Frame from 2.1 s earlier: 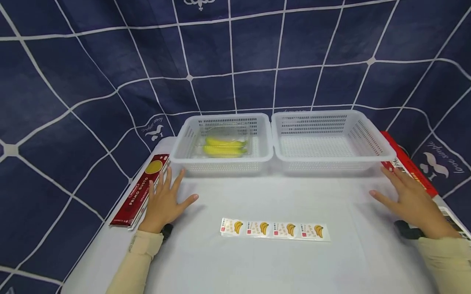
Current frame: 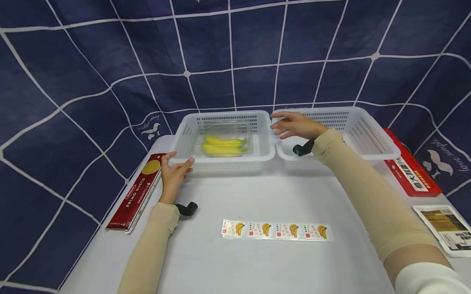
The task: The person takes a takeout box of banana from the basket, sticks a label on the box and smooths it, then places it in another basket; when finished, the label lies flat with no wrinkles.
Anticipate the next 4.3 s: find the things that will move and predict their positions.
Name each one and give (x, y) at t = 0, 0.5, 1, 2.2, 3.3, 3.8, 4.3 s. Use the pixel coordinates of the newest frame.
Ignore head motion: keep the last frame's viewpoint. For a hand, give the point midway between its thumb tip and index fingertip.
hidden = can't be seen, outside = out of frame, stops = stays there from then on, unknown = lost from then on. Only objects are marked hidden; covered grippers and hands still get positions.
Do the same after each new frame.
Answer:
clear plastic box of bananas: (224, 141) (224, 141) (224, 141) (226, 142) (234, 124) (253, 140) (275, 157)
right hand: (271, 121) (251, 121) (244, 125) (237, 125) (262, 114) (284, 127) (310, 145)

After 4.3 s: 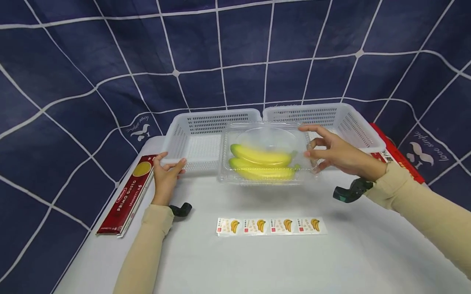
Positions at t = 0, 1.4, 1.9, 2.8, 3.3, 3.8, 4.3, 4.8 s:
clear plastic box of bananas: (266, 154) (279, 187) (277, 184) stops
white banana sticker label: (230, 226) (230, 226) (230, 226) (230, 226) (230, 226) (233, 225) (238, 232) (239, 234)
left hand: (169, 156) (169, 155) (165, 153) (210, 215) (212, 230) (219, 231) (233, 235) (232, 239)
right hand: (300, 142) (306, 176) (308, 171) (313, 196) (279, 236) (252, 241) (237, 241) (241, 240)

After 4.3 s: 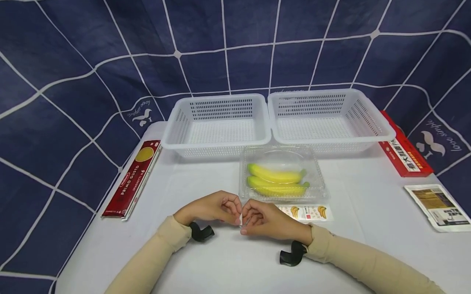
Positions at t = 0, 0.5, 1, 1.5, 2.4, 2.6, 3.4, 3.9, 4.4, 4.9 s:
white banana sticker label: (241, 220) (241, 222) (258, 224) (262, 224) (273, 213) (277, 200) (284, 171) (282, 164) stops
left hand: (235, 223) (234, 227) (219, 223) (217, 216) (232, 165) (235, 162) (243, 162) stops
right hand: (239, 229) (243, 228) (268, 223) (278, 225) (274, 203) (277, 194) (285, 174) (282, 160) stops

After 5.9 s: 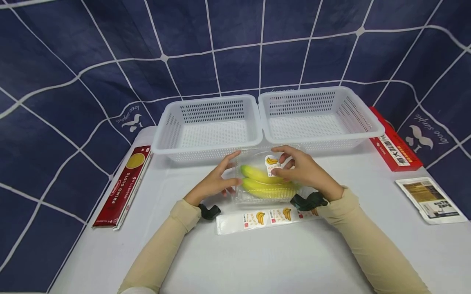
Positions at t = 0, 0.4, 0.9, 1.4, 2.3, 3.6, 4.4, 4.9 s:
clear plastic box of bananas: (272, 175) (272, 175) (275, 176) (275, 175) (274, 181) (285, 132) (300, 103) (310, 98)
white banana sticker label: (273, 166) (274, 166) (274, 167) (274, 166) (275, 171) (282, 121) (299, 92) (310, 87)
left hand: (238, 166) (238, 167) (242, 169) (241, 172) (239, 178) (239, 130) (262, 99) (275, 91)
right hand: (271, 163) (308, 147) (375, 119) (400, 123) (377, 127) stops

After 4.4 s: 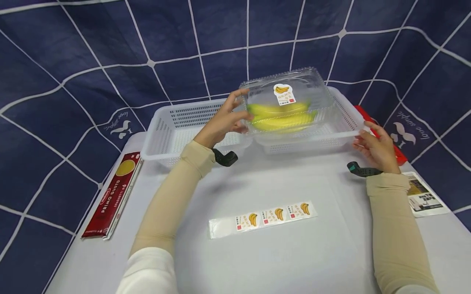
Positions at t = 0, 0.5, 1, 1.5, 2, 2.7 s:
clear plastic box of bananas: (286, 105) (295, 99) (300, 110) (300, 116) (296, 119) (297, 121)
white banana sticker label: (284, 94) (295, 89) (301, 99) (302, 105) (300, 108) (301, 109)
left hand: (249, 101) (262, 93) (271, 100) (277, 103) (276, 105) (277, 112)

